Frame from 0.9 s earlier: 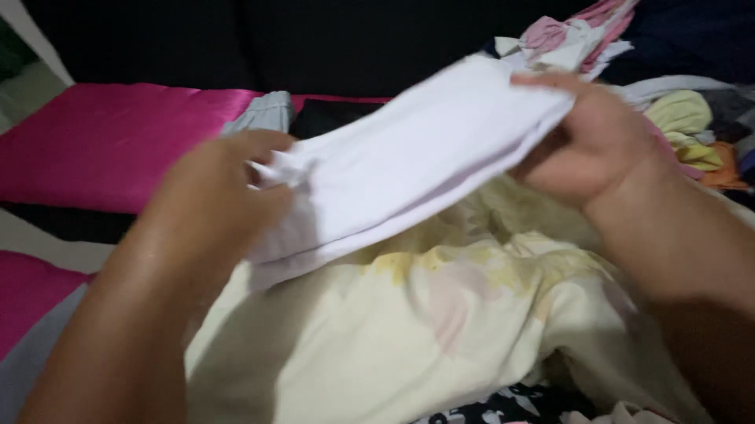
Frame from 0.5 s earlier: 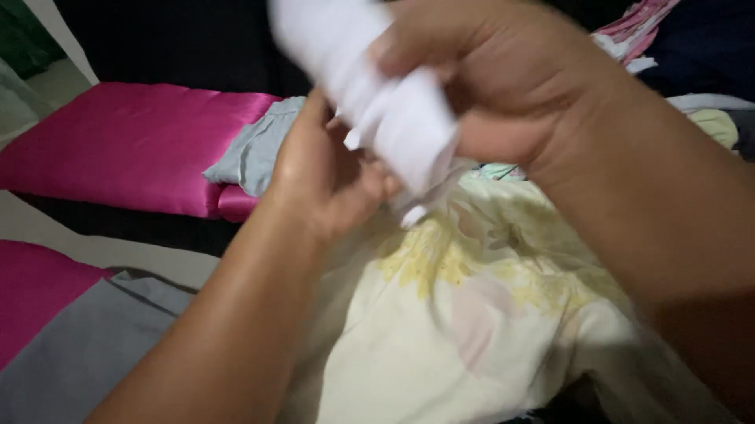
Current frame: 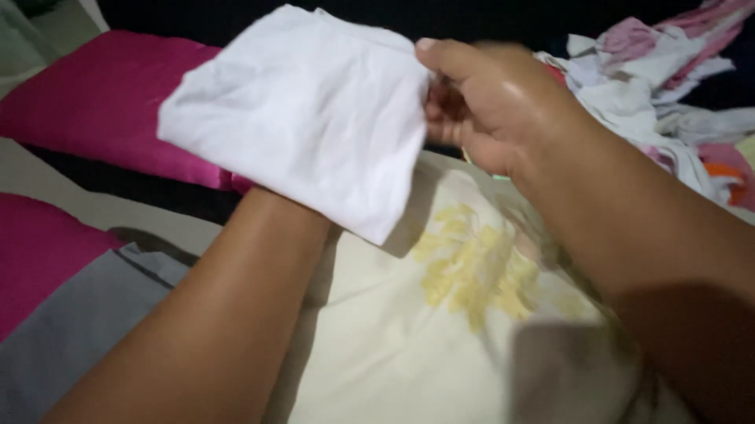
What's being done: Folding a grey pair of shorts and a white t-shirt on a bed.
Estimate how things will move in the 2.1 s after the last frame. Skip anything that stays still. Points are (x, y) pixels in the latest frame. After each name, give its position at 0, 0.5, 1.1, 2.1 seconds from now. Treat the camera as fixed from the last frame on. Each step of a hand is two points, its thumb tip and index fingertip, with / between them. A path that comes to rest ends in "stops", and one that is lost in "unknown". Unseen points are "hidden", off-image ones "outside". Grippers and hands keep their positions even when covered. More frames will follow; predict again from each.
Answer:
white t-shirt: (309, 115) (307, 139) (287, 80) (310, 113)
left hand: (324, 67)/(353, 54) (233, 108)/(281, 86) (241, 65)/(264, 54) (343, 131)/(328, 104)
right hand: (424, 49)/(417, 64) (369, 76)/(348, 81) (343, 52)/(327, 60) (349, 92)/(347, 94)

